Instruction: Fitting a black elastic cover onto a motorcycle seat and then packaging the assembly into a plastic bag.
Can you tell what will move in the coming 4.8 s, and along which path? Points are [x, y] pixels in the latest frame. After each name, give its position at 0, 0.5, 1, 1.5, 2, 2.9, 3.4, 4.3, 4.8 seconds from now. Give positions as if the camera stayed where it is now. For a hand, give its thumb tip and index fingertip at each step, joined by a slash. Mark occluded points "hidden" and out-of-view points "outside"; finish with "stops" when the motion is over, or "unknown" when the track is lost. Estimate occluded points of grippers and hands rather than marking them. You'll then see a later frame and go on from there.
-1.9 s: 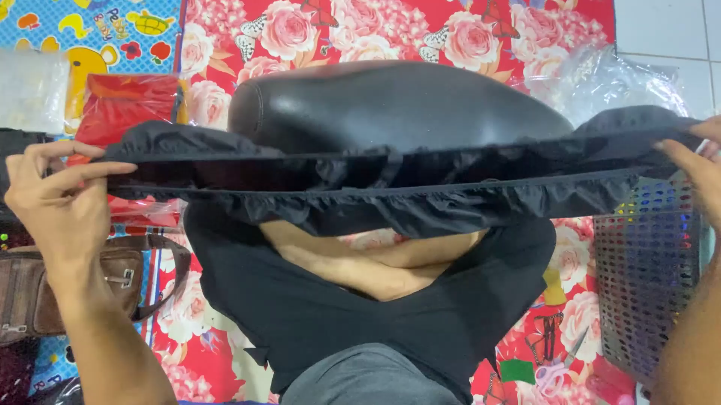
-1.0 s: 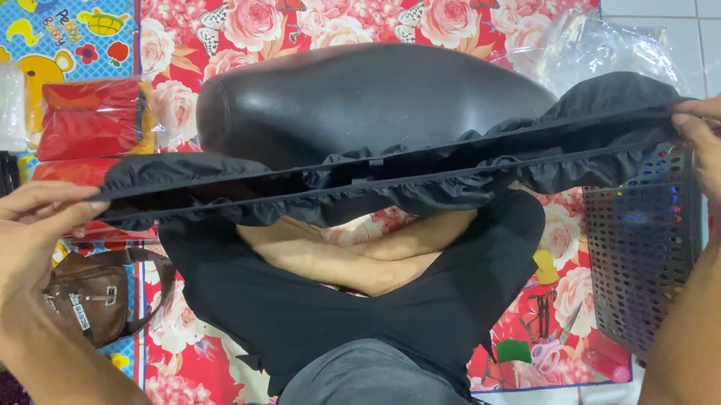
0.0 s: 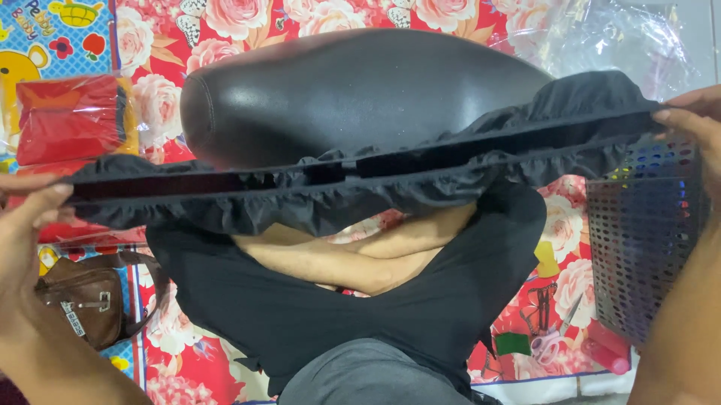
black elastic seat cover: [366, 174] [384, 44] [377, 76] [375, 77] [368, 78] [367, 77] [309, 85] [379, 71] [367, 72]
left hand: [65, 186]/[56, 176] [41, 62]/[27, 49] [178, 140]/[171, 133] [183, 142]/[172, 136] [176, 143]/[162, 137] [152, 141]/[140, 141] [43, 157]/[48, 176] [267, 53]/[245, 55] [214, 25]/[194, 23]

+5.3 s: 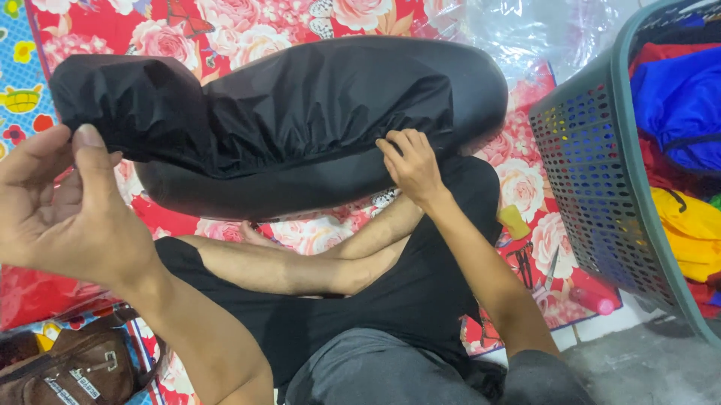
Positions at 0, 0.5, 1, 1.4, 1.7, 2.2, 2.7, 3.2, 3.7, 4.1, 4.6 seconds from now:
black elastic seat cover: [259, 115] [249, 116] [248, 116] [253, 121] [256, 126] [269, 116] [292, 106] [281, 113] stops
left hand: [77, 128]/[58, 133] [62, 135]/[41, 145] [60, 135]/[40, 142] [74, 138]/[65, 141] [78, 147]/[106, 167] [79, 130]/[116, 152] [113, 112]/[133, 124] [116, 118]/[99, 112] [113, 118]/[90, 114] [122, 123]/[81, 122] [114, 135]/[73, 130]
right hand: [389, 146]/[381, 143] [377, 137]/[373, 132] [364, 137]/[370, 131] [366, 134]/[378, 133] [373, 128]/[379, 132] [375, 139]/[375, 141] [375, 150]/[375, 133] [377, 151]/[377, 131] [376, 153]/[375, 134] [375, 154]/[371, 137] [373, 153]/[369, 134]

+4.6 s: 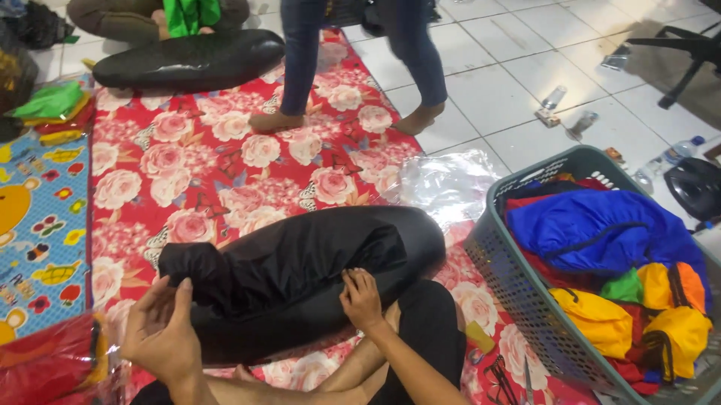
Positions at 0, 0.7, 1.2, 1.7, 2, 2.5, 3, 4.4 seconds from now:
black elastic seat cover: [282, 261] [286, 264] [288, 253] [267, 215] [269, 212] [260, 217] [262, 172] [300, 178]
black motorcycle seat: [310, 287] [310, 287] [305, 268] [290, 230] [291, 227] [284, 220] stops
left hand: [183, 280]/[160, 279] [187, 324]/[178, 332] [207, 333]/[180, 340] [187, 277]/[168, 288] [189, 279]/[169, 283] [174, 297]/[169, 301] [197, 184]/[196, 191] [245, 180]/[243, 177]
right hand: [347, 284]/[343, 270] [384, 281]/[385, 272] [406, 234]/[436, 235] [385, 198]/[412, 200] [383, 202]/[404, 202] [440, 268]/[448, 264] [445, 292]/[448, 291] [452, 361]/[461, 334]

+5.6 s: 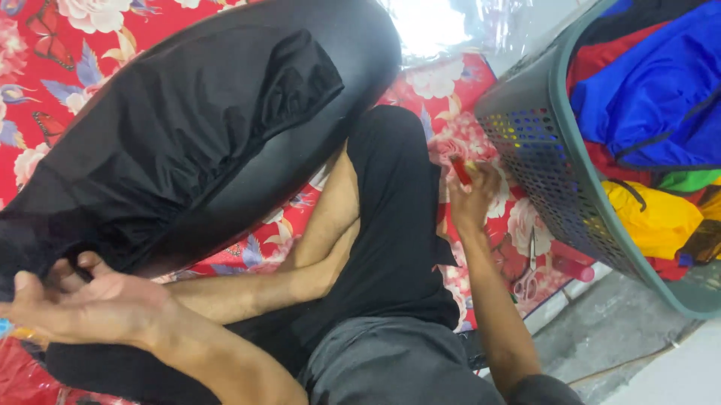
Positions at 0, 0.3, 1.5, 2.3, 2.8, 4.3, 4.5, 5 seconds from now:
black elastic seat cover: [163, 146] [162, 140] [150, 135] [174, 126] [182, 115] [185, 113] stops
small yellow block: [474, 189] [465, 171] stops
left hand: [11, 297]/[24, 281] [23, 294]/outside [240, 71]/[235, 66] [59, 183]/[43, 151] [43, 125]/[45, 145] [169, 211]/[146, 215] [159, 210]/[145, 209] [152, 207]/[146, 211]
right hand: [457, 176]/[468, 163] [445, 197]/[460, 191] [379, 135]/[374, 120] [295, 53]/[297, 61] [295, 60]/[301, 73] [315, 82]/[326, 76] [325, 68]/[338, 62] [327, 84]/[332, 77]

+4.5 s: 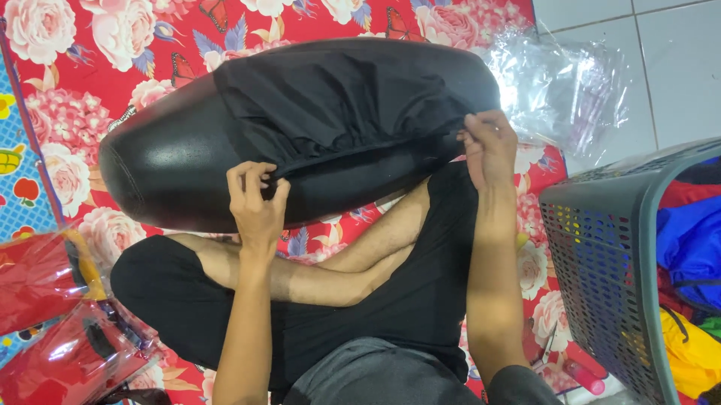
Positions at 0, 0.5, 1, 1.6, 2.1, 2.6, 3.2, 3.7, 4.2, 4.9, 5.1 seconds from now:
black elastic seat cover: [338, 107] [334, 103] [303, 113] [294, 117] [291, 108] [282, 105] [304, 106] [295, 105] [298, 107] [298, 103] [278, 113]
left hand: [274, 174]/[271, 169] [269, 170]/[270, 172] [233, 183]/[233, 184] [232, 188]/[228, 184] [233, 186]/[231, 183] [233, 188]/[226, 182] [240, 183]/[234, 183] [237, 184]/[229, 181] [239, 188]/[239, 182] [237, 175]/[233, 180] [203, 169]/[207, 173]
right hand: [460, 115]/[471, 114] [446, 127]/[451, 123] [416, 143]/[431, 137] [183, 54]/[217, 51] [180, 34]/[204, 47] [327, 107]/[345, 83] [423, 114]/[431, 113] [399, 152]/[396, 144] [409, 150]/[405, 150] [396, 159]/[400, 151] [375, 183]/[375, 174]

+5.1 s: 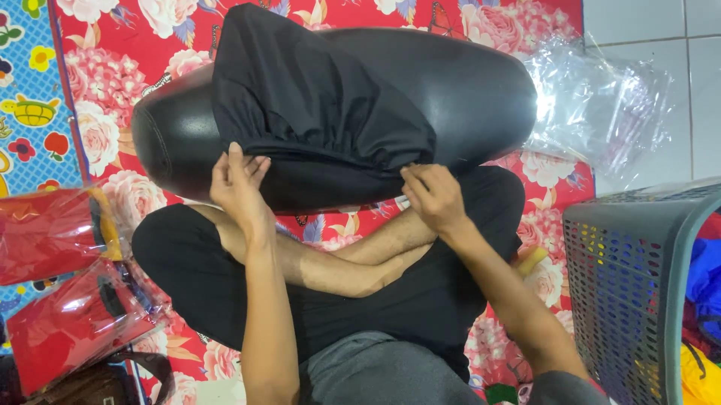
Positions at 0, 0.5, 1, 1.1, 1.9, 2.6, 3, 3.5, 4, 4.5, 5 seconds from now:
black elastic seat cover: [315, 99] [310, 111] [309, 121] [305, 120] [320, 122] [325, 125] [326, 120] [326, 119] [312, 112] [308, 111] [309, 105]
left hand: [235, 147]/[237, 151] [343, 172]/[334, 177] [313, 179]/[316, 184] [293, 179]/[319, 183] [280, 163]/[278, 163] [283, 126]/[272, 137] [275, 121]/[279, 129] [313, 212]/[335, 196] [318, 209]/[309, 206] [327, 201]/[318, 198] [301, 160]/[298, 168]
right hand: [403, 181]/[403, 172] [376, 214]/[374, 206] [370, 236]/[366, 228] [369, 233]/[365, 229] [349, 240]/[354, 248] [339, 246]/[345, 254] [336, 248]/[345, 255] [338, 247]/[343, 251] [311, 231]/[308, 193] [339, 193]/[346, 179] [334, 129]/[330, 119]

